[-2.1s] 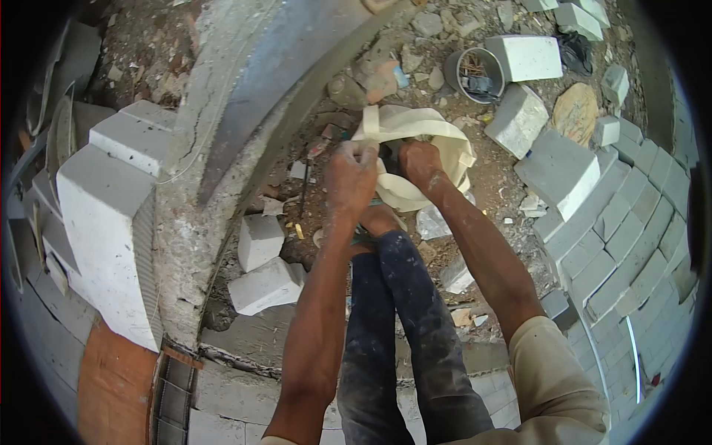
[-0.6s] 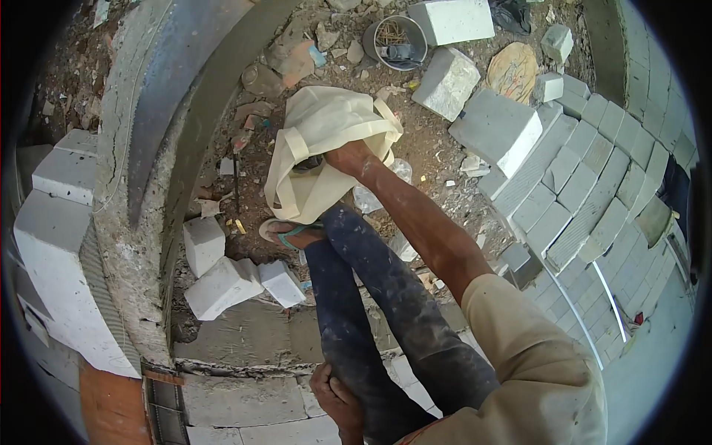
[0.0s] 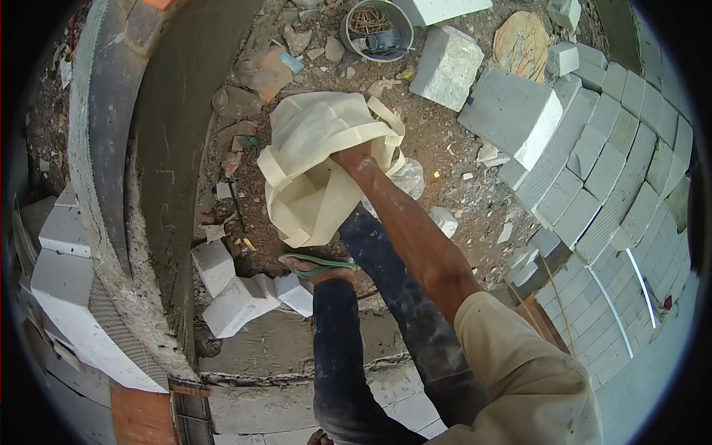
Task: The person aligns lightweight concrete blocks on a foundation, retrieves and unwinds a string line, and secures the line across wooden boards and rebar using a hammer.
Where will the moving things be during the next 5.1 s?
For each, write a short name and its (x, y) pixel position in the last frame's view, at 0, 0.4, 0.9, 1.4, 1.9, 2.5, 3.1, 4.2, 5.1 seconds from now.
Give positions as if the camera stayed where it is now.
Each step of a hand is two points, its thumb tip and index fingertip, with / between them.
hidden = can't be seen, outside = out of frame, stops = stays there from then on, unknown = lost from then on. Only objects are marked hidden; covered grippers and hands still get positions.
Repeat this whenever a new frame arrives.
left hand: (324, 439)/(323, 432) (333, 433)/(332, 427) (312, 422)/(312, 416) outside unknown
right hand: (315, 144)/(318, 124) (339, 144)/(342, 124) (376, 173)/(370, 173) outside unknown

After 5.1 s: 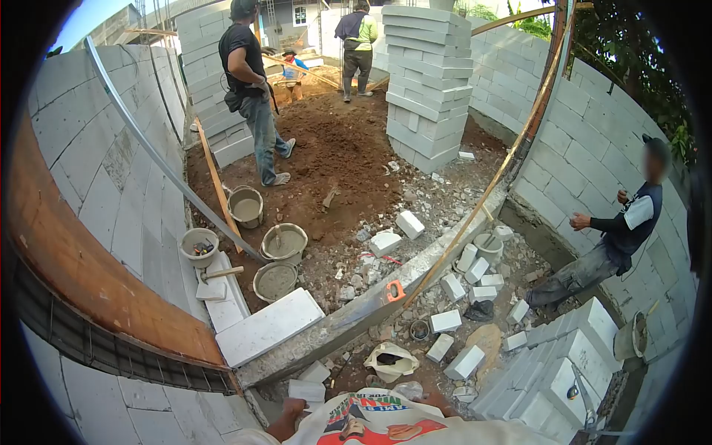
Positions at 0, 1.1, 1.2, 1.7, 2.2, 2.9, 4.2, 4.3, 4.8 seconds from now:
thin white string line: hidden hidden hidden hidden hidden hidden hidden (279, 351) (242, 349)
left hand: (307, 409)/(304, 406) (319, 420)/(315, 415) (320, 419)/(316, 412) (317, 410)/(314, 407) (312, 410)/(307, 409) (308, 416)/(307, 415) (293, 372)/(293, 368) (288, 370)/(287, 366) (249, 360)/(248, 359)
right hand: (414, 401)/(421, 402) (422, 402)/(422, 400) (421, 403)/(421, 402) (417, 395)/(417, 393) (408, 403)/(415, 401) (405, 396)/(406, 396) (296, 349)/(297, 348) (273, 347)/(273, 345) (238, 345)/(236, 341)

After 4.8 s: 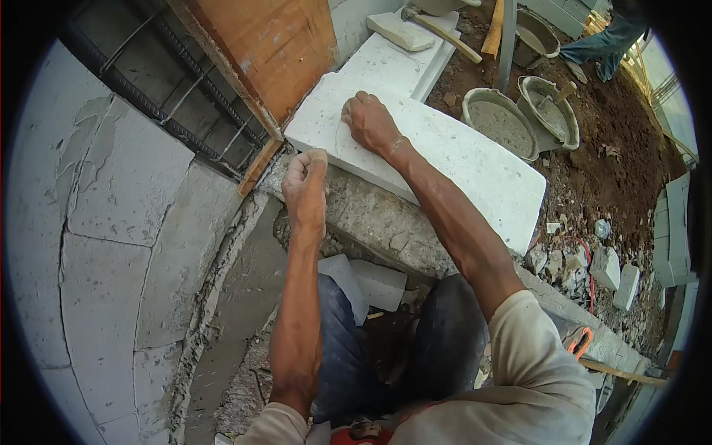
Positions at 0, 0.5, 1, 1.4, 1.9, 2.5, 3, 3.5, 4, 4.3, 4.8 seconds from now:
thin white string line: (340, 131) (410, 159) (392, 162) (382, 178) (370, 192) (384, 173) (393, 172) (393, 170) (405, 169) (397, 174) (397, 177)
small steel nail: hidden hidden hidden (381, 172) (369, 190) (378, 195) (372, 186) (366, 178) (360, 170) (368, 170) (374, 169)
left hand: (321, 156)/(325, 154) (381, 123)/(381, 123) (379, 160)/(378, 159) (373, 164)/(380, 165) (365, 166)/(374, 164) (379, 169)/(385, 171) (389, 173)/(393, 172) (373, 168)/(378, 164) (353, 162)/(360, 147) (359, 160)/(367, 151) (365, 159)/(380, 150)
right hand: (344, 114)/(349, 107) (387, 115)/(389, 124) (403, 171)/(405, 176) (386, 172)/(391, 167) (386, 179)/(388, 170) (396, 174)/(395, 166) (401, 177)/(404, 169) (407, 164)/(412, 162) (420, 157)/(424, 154) (412, 165)/(416, 160) (412, 167)/(415, 164)

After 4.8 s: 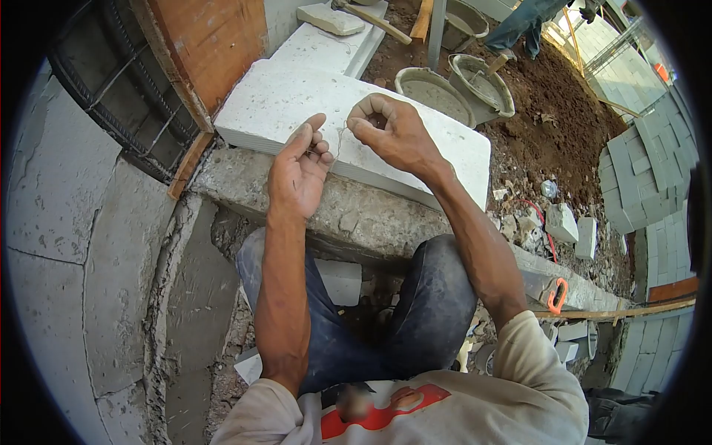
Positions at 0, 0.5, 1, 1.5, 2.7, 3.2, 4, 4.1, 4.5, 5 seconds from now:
claw hammer with wooden handle: (374, 21) (374, 21) (374, 21) (374, 21) (374, 21) (374, 21) (374, 21) (374, 21) (365, 17) outside
thin white string line: (340, 140) (342, 143) (336, 143) (340, 130) (264, 138) (254, 165) (300, 149) (305, 148) (304, 142) (280, 143)
small steel nail: (313, 139) (320, 135) (328, 130) hidden (248, 123) (242, 128) (267, 131) (273, 131) (275, 132) (254, 126)
left hand: (304, 127)/(319, 119) (318, 130)/(324, 120) (320, 125)/(311, 123) (333, 129)/(324, 130) (233, 125)/(237, 129) (228, 126)/(230, 134) (251, 126)/(260, 133) (260, 126)/(267, 135) (264, 125)/(268, 135) (237, 126)/(248, 131)
right hand: (356, 126)/(359, 125) (353, 126)/(358, 128) (348, 131)/(349, 136) (344, 127)/(346, 132) (302, 156)/(289, 159) (302, 213)/(273, 195) (375, 68)/(374, 59) (383, 41)/(388, 30) (390, 37)/(399, 25) (364, 21)/(369, 31)

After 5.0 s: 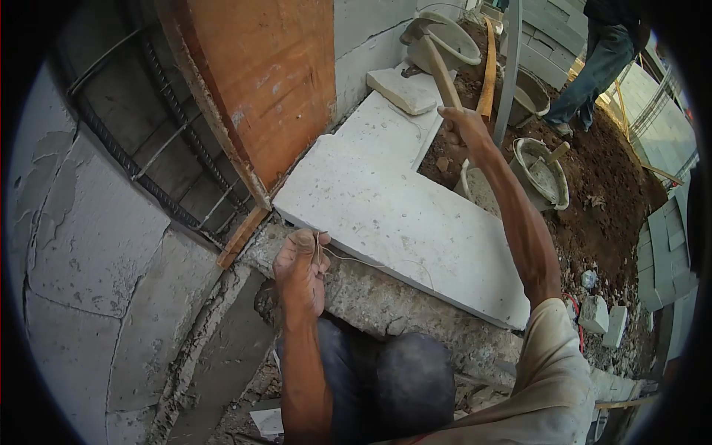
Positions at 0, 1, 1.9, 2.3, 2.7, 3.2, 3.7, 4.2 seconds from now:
claw hammer with wooden handle: (437, 69) (378, 188) (404, 190) (368, 199) (339, 203) (291, 216) (254, 217) (223, 229)
thin white string line: (345, 258) (340, 261) (241, 178) (241, 174) (243, 173) (281, 214) (323, 257) (333, 262)
small steel nail: (319, 234) hidden (233, 159) (235, 154) (237, 154) hidden hidden hidden
left hand: (301, 233)/(311, 235) (320, 244)/(327, 241) (210, 174)/(216, 173) (211, 167)/(217, 166) (212, 169)/(218, 168) (212, 167)/(218, 167) (224, 166)/(227, 170) (229, 165)/(226, 165)
right hand: (442, 112)/(445, 123) (338, 244)/(361, 219) (384, 282)/(407, 242) (365, 284)/(384, 253) (345, 288)/(368, 249) (322, 279)/(306, 210) (315, 257)/(280, 239) (305, 249)/(225, 245)

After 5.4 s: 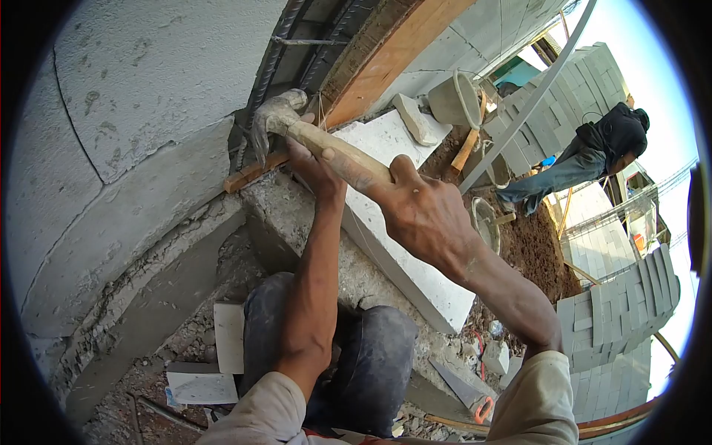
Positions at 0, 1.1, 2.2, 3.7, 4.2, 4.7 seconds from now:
claw hammer with wooden handle: (328, 150) (436, 235) (436, 222) outside (489, 440) (485, 443)
thin white string line: (356, 222) (323, 120) (358, 130) hidden hidden hidden
left hand: (312, 125)/(308, 118) (345, 153)/(333, 156) (392, 168)/(394, 183) outside outside (480, 440)/outside
right hand: (391, 202)/(352, 166) (441, 278)/(448, 247) (432, 236)/(420, 229) outside (497, 424)/(487, 430) (494, 428)/(486, 431)

